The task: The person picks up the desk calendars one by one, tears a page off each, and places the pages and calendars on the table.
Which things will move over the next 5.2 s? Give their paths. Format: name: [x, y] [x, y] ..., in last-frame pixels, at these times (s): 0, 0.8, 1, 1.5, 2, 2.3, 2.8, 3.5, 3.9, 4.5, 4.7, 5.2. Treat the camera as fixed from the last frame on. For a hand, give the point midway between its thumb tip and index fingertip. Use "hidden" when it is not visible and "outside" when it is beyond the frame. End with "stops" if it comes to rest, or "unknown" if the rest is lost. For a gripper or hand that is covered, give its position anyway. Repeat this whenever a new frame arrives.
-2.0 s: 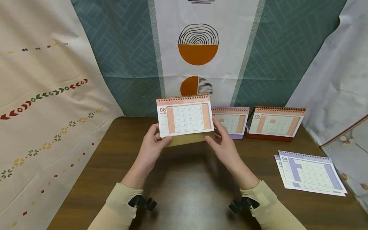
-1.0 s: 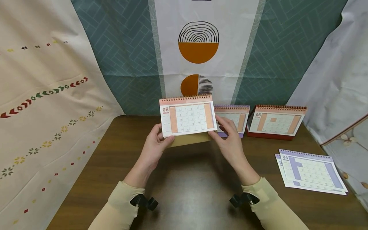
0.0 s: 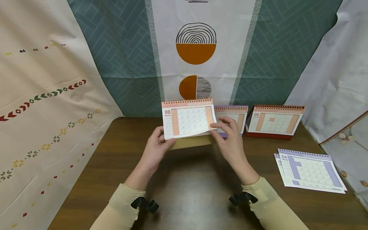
desk calendar with tan base: [189, 123] [191, 125] [191, 126] [192, 127] [193, 128] [194, 128] [193, 128] [193, 127] [193, 127] [191, 127] [193, 127] [195, 128]
orange August calendar page: [189, 119] [190, 119] [191, 120] [192, 119] [194, 117] [196, 117] [196, 115] [196, 110] [196, 109] [205, 103] [209, 104] [223, 102]
right hand: [209, 129] [212, 130] [211, 129] [209, 124] [188, 127] [180, 127] [182, 123] [199, 103] [203, 99] [213, 91] [220, 88] [237, 82]

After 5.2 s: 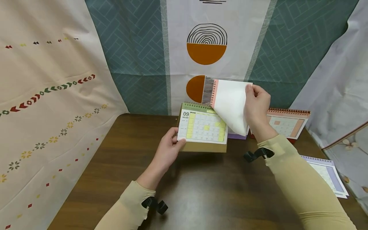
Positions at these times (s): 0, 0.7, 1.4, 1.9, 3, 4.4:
desk calendar with tan base: [203, 128] [208, 131] [217, 137] [210, 136] stops
orange August calendar page: [232, 103] [261, 103] [275, 107] [294, 108] [318, 135] [311, 168]
left hand: [184, 136] [187, 140] [194, 144] [189, 143] stops
right hand: [246, 84] [279, 84] [294, 89] [314, 89] [331, 114] [299, 164]

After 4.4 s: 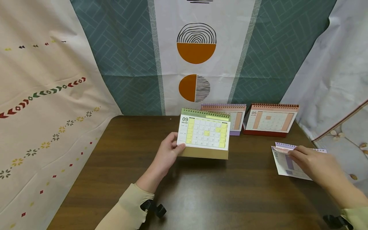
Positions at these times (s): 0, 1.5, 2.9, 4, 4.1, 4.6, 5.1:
desk calendar with tan base: [204, 134] [202, 131] [190, 133] [175, 125] [175, 125] [174, 122] [173, 122]
orange August calendar page: [299, 160] [308, 168] [305, 168] stops
left hand: [183, 142] [182, 140] [169, 142] [153, 131] stops
right hand: [289, 157] [263, 156] [208, 143] [191, 135] [191, 133] [189, 130] [188, 129]

